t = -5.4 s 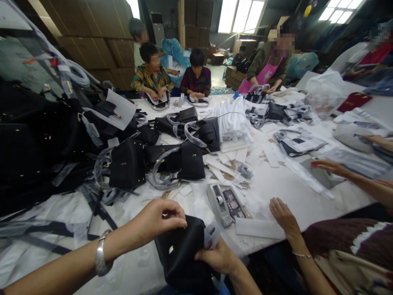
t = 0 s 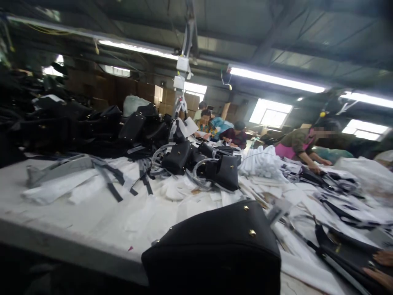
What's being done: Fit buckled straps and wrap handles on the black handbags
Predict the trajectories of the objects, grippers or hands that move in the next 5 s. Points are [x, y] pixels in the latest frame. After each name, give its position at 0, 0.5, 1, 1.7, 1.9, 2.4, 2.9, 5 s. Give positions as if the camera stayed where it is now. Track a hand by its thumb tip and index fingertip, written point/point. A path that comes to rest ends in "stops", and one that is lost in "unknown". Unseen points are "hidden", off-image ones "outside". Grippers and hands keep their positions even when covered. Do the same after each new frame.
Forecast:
black handbag with wrapped handle: hidden [243, 132] [217, 148] [217, 148] [217, 148] [217, 148] [217, 148] hidden
black handbag with wrapped handle: [177, 157] [177, 157] [177, 157] [178, 158] [179, 156] [177, 146] [188, 199] [218, 153]

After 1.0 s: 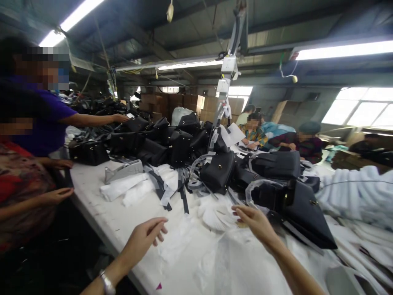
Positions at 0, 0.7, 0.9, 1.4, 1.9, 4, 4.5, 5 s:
black handbag with wrapped handle: [218, 171] [220, 173] [221, 170] [221, 161] [233, 240] [279, 173] stops
black handbag with gold clasp: [179, 147] [179, 147] [179, 147] [179, 147] [179, 147] hidden [226, 244] hidden
left hand: [166, 223]/[169, 222] [216, 164]/[213, 163] [217, 158]/[215, 158] [223, 140]/[218, 145] outside unknown
right hand: [237, 210]/[233, 208] [224, 221]/[218, 219] [223, 221]/[217, 218] [238, 213]/[233, 205] [276, 284]/[250, 263] [228, 173]/[210, 175] unknown

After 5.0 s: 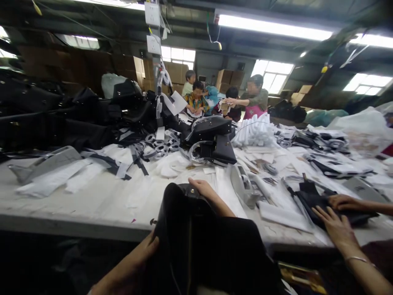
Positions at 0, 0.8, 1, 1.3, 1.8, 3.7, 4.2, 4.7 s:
black handbag with gold clasp: [206, 246] [180, 204] [181, 202] [185, 201] [184, 199] hidden hidden [183, 198]
black strap in plastic sleeve: hidden hidden hidden hidden hidden hidden [107, 160] [115, 106]
left hand: [163, 239]/[173, 229] [179, 217]/[179, 210] [190, 226]/[195, 228] [169, 205]/[171, 200] [170, 191]/[175, 171] unknown
right hand: [247, 181]/[237, 181] [202, 188]/[207, 177] [201, 182]/[199, 181] [201, 192]/[194, 179] [198, 171]/[200, 181] unknown

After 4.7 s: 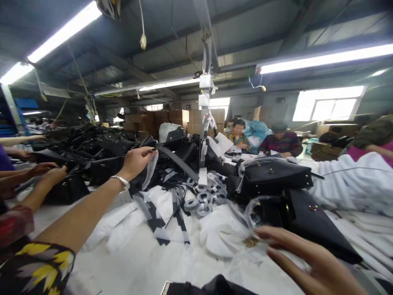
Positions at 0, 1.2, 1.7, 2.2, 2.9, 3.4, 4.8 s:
black handbag with gold clasp: [206, 288] [206, 288] [206, 288] [206, 288] [206, 288] [206, 288] outside
black strap in plastic sleeve: [169, 156] hidden outside outside outside hidden outside

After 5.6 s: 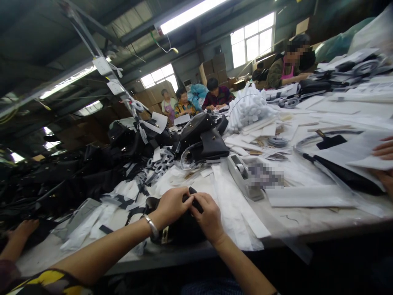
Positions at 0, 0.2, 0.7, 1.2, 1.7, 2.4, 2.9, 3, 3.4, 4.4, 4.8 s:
left hand: [193, 195]/[189, 199] [190, 196]/[185, 204] [190, 201]/[187, 203] [194, 213]/[197, 199] [189, 210]/[190, 203] [190, 202]/[186, 200] [195, 204]/[188, 204] [196, 203]/[188, 204] [191, 205]/[189, 203] [189, 212]/[190, 207] [190, 210]/[191, 205]
right hand: [191, 204]/[190, 197] [191, 205]/[192, 198] [189, 206]/[191, 199] [196, 208]/[196, 201] [228, 212]/[225, 210] [195, 204]/[195, 203] [196, 205]/[194, 202] [196, 204]/[194, 202] [195, 207]/[195, 204] [194, 212]/[196, 209] [194, 212]/[195, 208]

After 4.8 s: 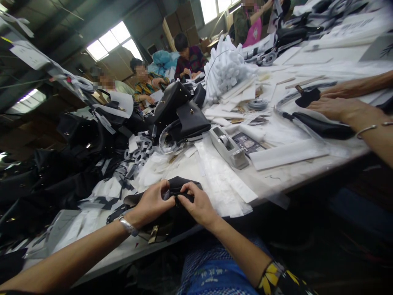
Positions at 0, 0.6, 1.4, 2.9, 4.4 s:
black handbag with gold clasp: [167, 213] [167, 214] [160, 214] [146, 230] [146, 230]
black strap in plastic sleeve: [174, 194] [173, 194] [147, 195] hidden [94, 223]
left hand: [176, 198]/[176, 192] [174, 198]/[173, 195] [149, 184]/[154, 173] unknown
right hand: [181, 197]/[181, 193] [180, 197]/[183, 194] [180, 186]/[179, 183] outside [95, 218]/[124, 214]

